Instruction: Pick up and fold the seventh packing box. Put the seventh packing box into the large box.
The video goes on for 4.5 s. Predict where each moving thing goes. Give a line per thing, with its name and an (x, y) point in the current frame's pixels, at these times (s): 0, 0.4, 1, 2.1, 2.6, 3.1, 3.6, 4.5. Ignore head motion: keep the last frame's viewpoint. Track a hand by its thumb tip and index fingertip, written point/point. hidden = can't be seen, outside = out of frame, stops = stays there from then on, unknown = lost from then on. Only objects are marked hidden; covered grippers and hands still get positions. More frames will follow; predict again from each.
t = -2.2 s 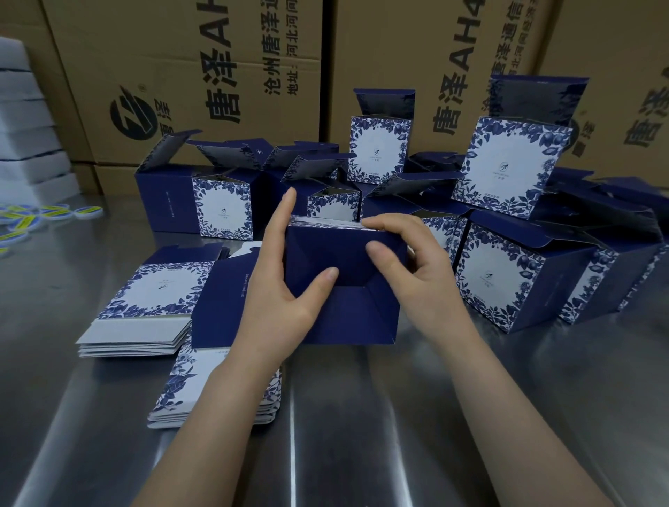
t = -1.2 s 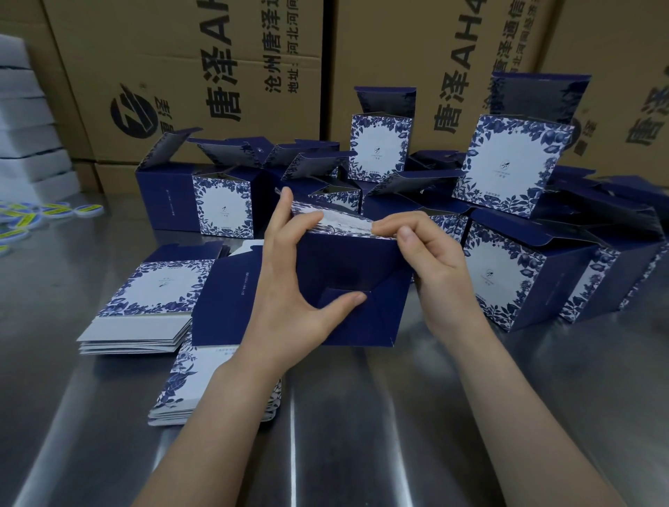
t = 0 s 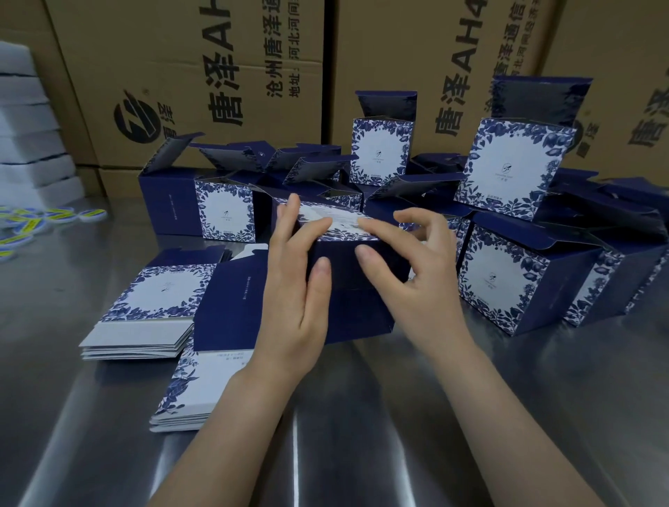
navy and white floral packing box: (341, 268) (336, 261) (346, 221) (361, 259) (344, 261) (342, 248) (347, 253) (350, 258)
left hand: (320, 254)/(326, 216) (330, 262)/(340, 211) (238, 241)/(234, 230) (328, 266)/(292, 213) (304, 275)/(291, 224) (318, 279)/(291, 233) (304, 295)/(289, 238) (303, 298)/(291, 242)
right hand: (356, 247)/(357, 221) (333, 277)/(360, 230) (427, 222)/(395, 212) (392, 256)/(376, 257) (401, 241)/(386, 223) (324, 294)/(308, 276) (312, 291)/(317, 292) (311, 307)/(315, 306)

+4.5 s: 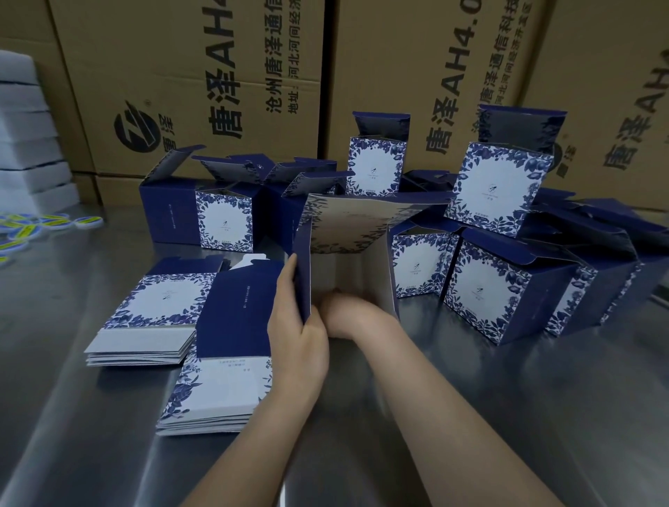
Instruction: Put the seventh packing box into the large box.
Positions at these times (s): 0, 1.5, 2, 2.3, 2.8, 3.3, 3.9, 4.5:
navy and white floral packing box: (348, 270) (348, 269) (345, 271) (346, 273) (334, 248) (347, 282) (350, 321) (349, 323)
left hand: (304, 307)/(293, 254) (308, 314)/(293, 255) (308, 315)/(290, 255) (308, 314)/(292, 254) (313, 281)/(277, 240) (321, 289)/(301, 221) (311, 271)/(325, 246) (306, 290)/(323, 269)
right hand: (310, 316)/(313, 315) (313, 294)/(319, 305) (306, 300)/(312, 317) (304, 302)/(309, 316) (348, 264)/(316, 265) (379, 247)/(387, 218) (376, 258)/(374, 242) (375, 275)/(377, 250)

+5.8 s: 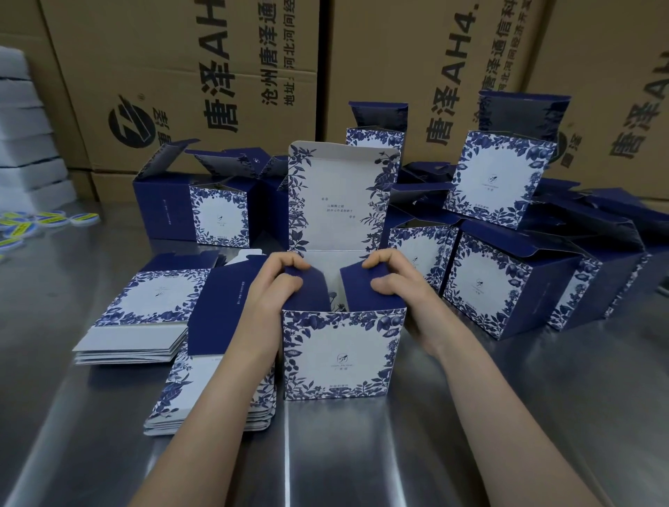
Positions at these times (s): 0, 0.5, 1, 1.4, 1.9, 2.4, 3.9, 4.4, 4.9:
navy and white floral packing box: (341, 319) (341, 318) (341, 319) (342, 318) (341, 320) (348, 309) (340, 297) stops
left hand: (297, 283)/(310, 272) (298, 266)/(287, 226) (295, 265)/(293, 231) (295, 267)/(302, 253) (281, 266)/(306, 269) (297, 255)/(316, 254) (336, 280)/(341, 268) (329, 280)/(328, 270) (317, 277)/(321, 265)
right hand: (373, 290)/(365, 271) (377, 275)/(361, 249) (375, 271)/(379, 234) (383, 268)/(368, 252) (382, 272)/(372, 261) (392, 254)/(377, 253) (349, 283)/(354, 272) (360, 281)/(361, 272) (373, 278)/(368, 271)

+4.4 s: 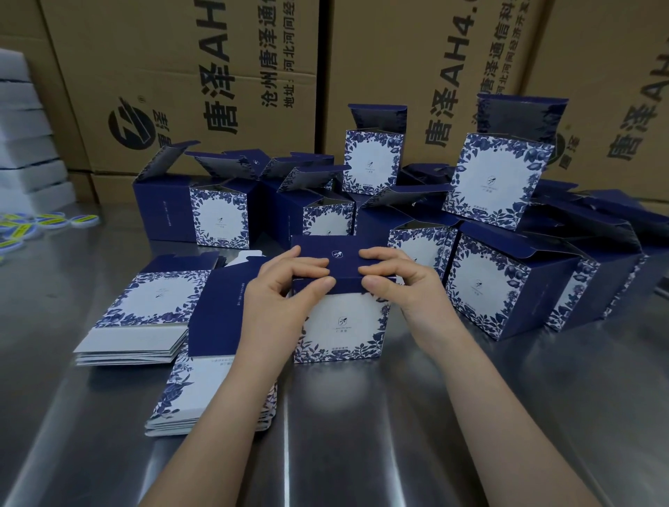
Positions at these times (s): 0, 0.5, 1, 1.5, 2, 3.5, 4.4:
navy and white floral packing box: (340, 299) (341, 299) (341, 299) (341, 298) (340, 300) (334, 272) (403, 180)
left hand: (329, 281)/(328, 271) (317, 278)/(321, 266) (313, 277)/(321, 264) (315, 277)/(313, 256) (310, 276)/(319, 267) (266, 260)/(274, 240) (298, 295)/(321, 289)
right hand: (360, 282)/(361, 273) (373, 279)/(368, 272) (379, 278)/(374, 272) (380, 281)/(378, 274) (380, 283)/(377, 274) (363, 272)/(366, 240) (426, 152)/(437, 132)

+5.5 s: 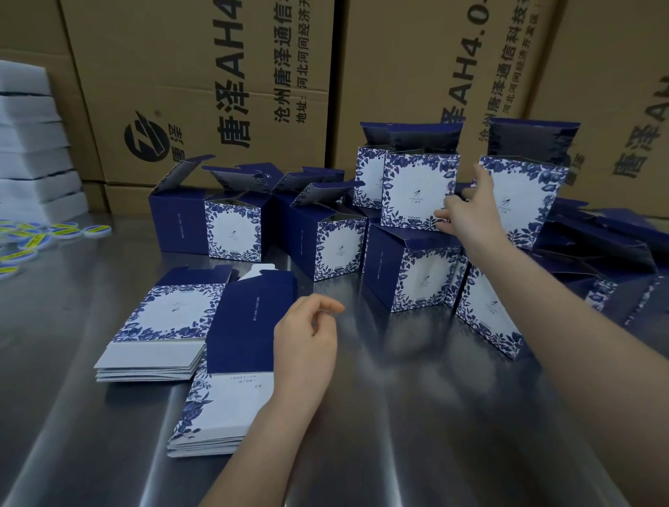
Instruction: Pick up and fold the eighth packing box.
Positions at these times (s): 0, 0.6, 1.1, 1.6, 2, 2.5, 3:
navy and white floral packing box: (214, 327) (215, 327) (219, 331) (216, 330) (243, 309) (304, 305) (342, 273)
left hand: (321, 316)/(345, 311) (307, 330)/(287, 296) (299, 343)/(275, 324) (289, 338)/(277, 322) (312, 315)/(295, 282) (362, 310)/(343, 278) (305, 312)/(253, 251)
right hand: (451, 198)/(473, 163) (395, 289)/(380, 274) (375, 327)/(355, 323) (348, 332)/(332, 330) (340, 307)/(330, 297) (365, 296)/(351, 285) (420, 263)/(398, 259)

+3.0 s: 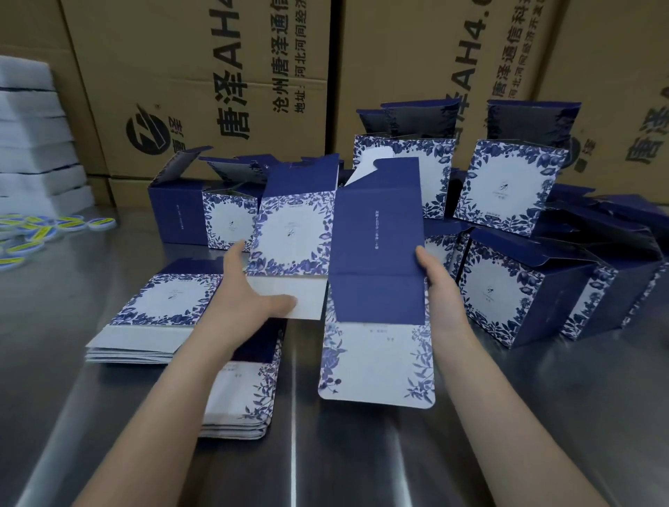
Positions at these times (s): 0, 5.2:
navy and white floral packing box: (330, 259) (309, 254)
left hand: (295, 298)/(245, 239) (242, 238)/(283, 227)
right hand: (411, 249)/(389, 245) (317, 282)/(364, 206)

